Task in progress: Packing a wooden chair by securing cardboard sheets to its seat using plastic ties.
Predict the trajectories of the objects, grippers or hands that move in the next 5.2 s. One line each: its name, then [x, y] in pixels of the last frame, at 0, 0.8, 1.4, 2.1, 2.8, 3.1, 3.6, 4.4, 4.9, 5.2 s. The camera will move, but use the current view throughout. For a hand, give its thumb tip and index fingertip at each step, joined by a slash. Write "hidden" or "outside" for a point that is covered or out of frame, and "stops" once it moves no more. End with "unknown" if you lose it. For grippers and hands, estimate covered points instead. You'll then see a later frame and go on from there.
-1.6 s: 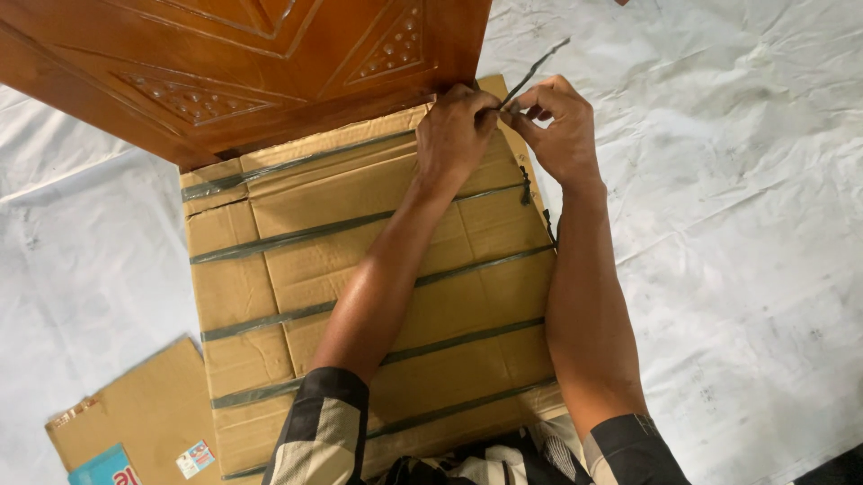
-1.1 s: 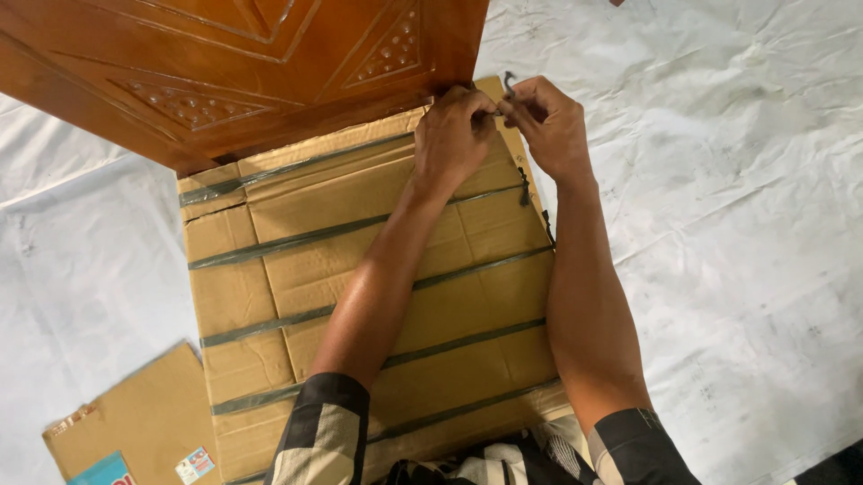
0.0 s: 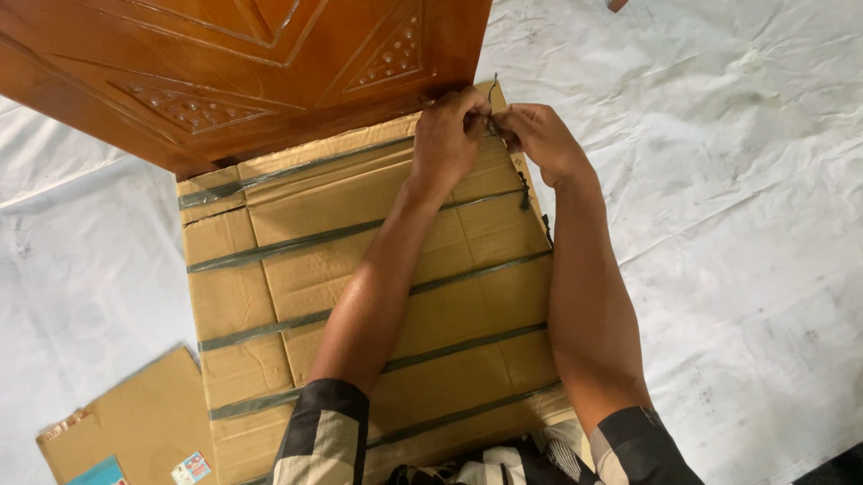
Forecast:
long gray plastic tie: [344, 155] [340, 157] [340, 151] [344, 157] [346, 152] [340, 155] [343, 161] [320, 214] stops
left hand: [477, 122]/[485, 110] [481, 130]/[482, 117] [477, 124]/[476, 107] [477, 119]/[480, 104] [491, 116]/[491, 106] [506, 128]/[490, 134] [500, 130]/[503, 115] [396, 274]/[404, 232] [258, 430]/[202, 403] [267, 412]/[213, 393]
right hand: [499, 109]/[498, 133] [502, 103]/[508, 121] [504, 118]/[513, 115] [509, 127]/[510, 127] [504, 93]/[501, 91] [508, 94]/[504, 87] [524, 88]/[523, 81] [524, 285]/[540, 237] [518, 275]/[540, 226] [519, 272]/[541, 225]

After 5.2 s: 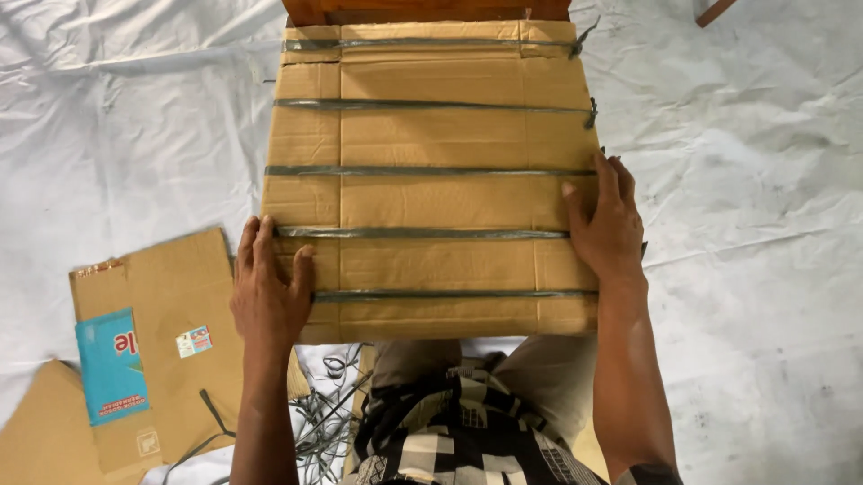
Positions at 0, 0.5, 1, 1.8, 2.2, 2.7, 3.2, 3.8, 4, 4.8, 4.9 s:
wooden chair wrapped in cardboard: [434, 172] [431, 169] [437, 168] [436, 155] [444, 131] [424, 145] [443, 143] [438, 142] [442, 143] [431, 147] [425, 147]
left hand: [310, 251]/[270, 217] [313, 250]/[274, 220] [317, 246]/[281, 216] [299, 234]/[279, 212] [303, 288]/[302, 276] [314, 303]/[313, 303] [305, 277]/[304, 272] [331, 258]/[283, 231] [334, 251]/[284, 228] [324, 273]/[312, 264] [339, 284]/[333, 280]
right hand: [565, 190]/[595, 155] [561, 188]/[587, 150] [559, 186]/[586, 147] [559, 175]/[580, 137] [556, 150]/[583, 115] [384, 250]/[378, 221] [387, 254]/[380, 227] [455, 226]/[462, 205] [446, 231]/[453, 216] [393, 255]/[405, 214] [391, 252]/[401, 212]

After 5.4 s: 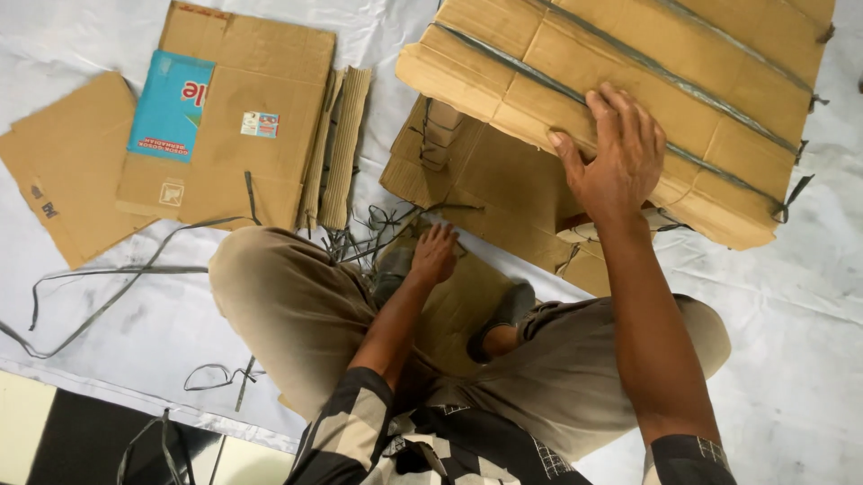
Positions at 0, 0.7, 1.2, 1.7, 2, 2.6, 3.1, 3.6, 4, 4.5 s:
wooden chair wrapped in cardboard: [634, 61] [628, 81] [621, 85] [606, 95] [607, 96] [657, 97] [706, 122] [715, 124] [716, 115] [704, 115]
large plain cardboard sheet: [506, 182] [506, 182] [506, 182] [512, 206] [512, 209] [526, 213] [505, 153] [580, 121] stops
left hand: [451, 256]/[454, 233] [390, 240]/[374, 227] [390, 193]/[386, 187] [399, 192]/[378, 181] [395, 189]/[385, 189] [429, 206]/[424, 206] [491, 273]/[488, 282] [499, 224]/[483, 208] [613, 33]/[606, 43] [662, 33]/[630, 43]
right hand: [551, 130]/[590, 94] [530, 152]/[582, 99] [528, 162]/[582, 106] [561, 148]/[584, 112] [587, 157]/[582, 127] [645, 173]/[659, 139] [772, 182]/[790, 169] [761, 239]/[861, 218] [731, 236]/[759, 225] [725, 231]/[727, 214]

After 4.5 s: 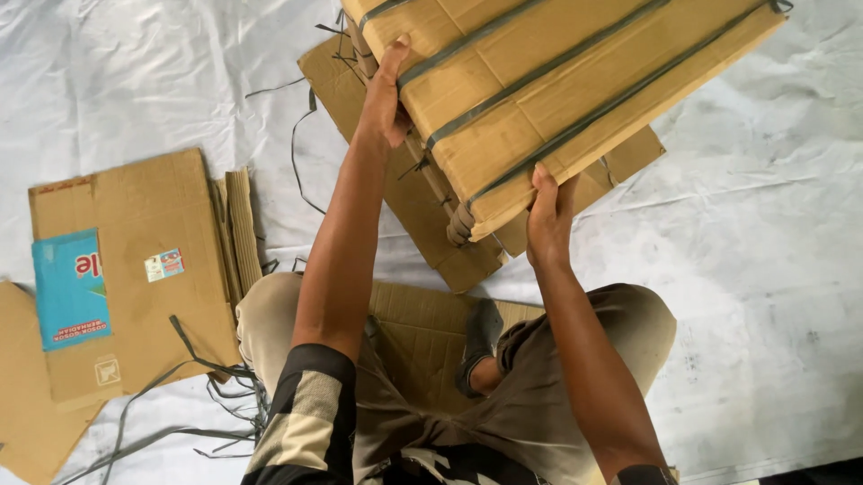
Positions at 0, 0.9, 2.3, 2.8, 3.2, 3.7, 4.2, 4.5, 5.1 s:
wooden chair wrapped in cardboard: [546, 65] [551, 76] [454, 63] stops
short gray plastic tie: [294, 148] [294, 148] [294, 148] [294, 148] [294, 148] [301, 214] [319, 274] [319, 274] hidden
left hand: [403, 45]/[409, 53] [472, 77]/[484, 101] [373, 241]/[368, 239] [378, 268]/[375, 264] [377, 270]/[372, 266] [333, 279]/[336, 281] [308, 305]/[316, 307] [319, 321]/[319, 323] [257, 334]/[259, 355]
right hand: [545, 175]/[552, 156] [665, 140]/[639, 130] [387, 224]/[383, 208] [338, 221]/[340, 203] [353, 202]/[348, 187] [337, 264]/[328, 256] [333, 326]/[324, 327] [336, 327]/[337, 325] [328, 328]/[325, 327]

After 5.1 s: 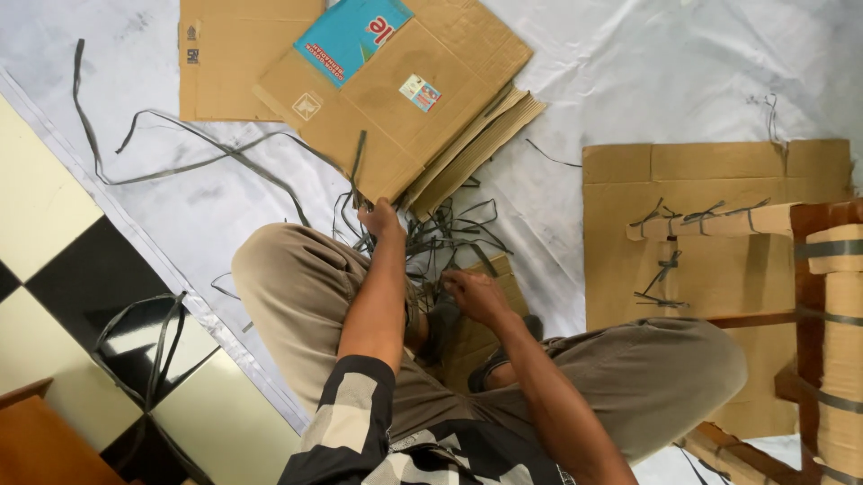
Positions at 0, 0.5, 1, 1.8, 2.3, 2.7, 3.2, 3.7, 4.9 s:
flattened cardboard box with blue label: [394, 78] [411, 83] [506, 145] [535, 155] [553, 153] [562, 150] [567, 139] [574, 154] [603, 54]
left hand: [382, 199]/[361, 208] [432, 186]/[423, 181] [527, 262]/[520, 249] [473, 197]/[476, 201] [499, 200]/[501, 209] [499, 201]/[498, 209] [505, 201]/[505, 205] [483, 202]/[482, 196] [508, 210]/[516, 208]
right hand: [449, 287]/[444, 278] [454, 289]/[450, 281] [571, 229]/[564, 231] [565, 256]/[585, 256] [508, 238]/[544, 212] [527, 230]/[564, 213] [561, 240]/[573, 223] [643, 241]/[627, 242] [548, 238]/[566, 199]

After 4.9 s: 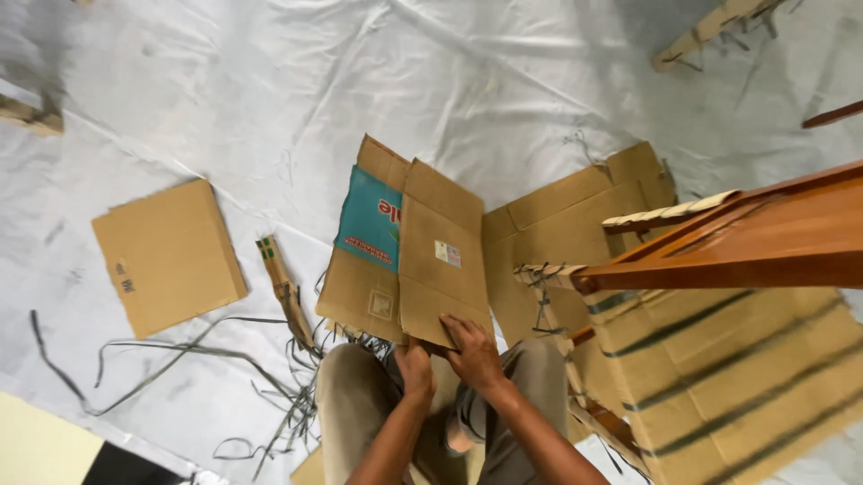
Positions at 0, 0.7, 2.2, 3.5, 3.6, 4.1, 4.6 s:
flattened cardboard box with blue label: [407, 249] [476, 342] [741, 305] [570, 294] [580, 278] [719, 460] [709, 477]
left hand: [414, 327]/[421, 319] [469, 407]/[484, 430] [741, 381]/[619, 286] [279, 437]/[304, 415] [286, 463]/[309, 447] outside outside
right hand: [444, 345]/[443, 314] [598, 438]/[595, 398] outside outside outside/[664, 481] outside/[736, 442] outside

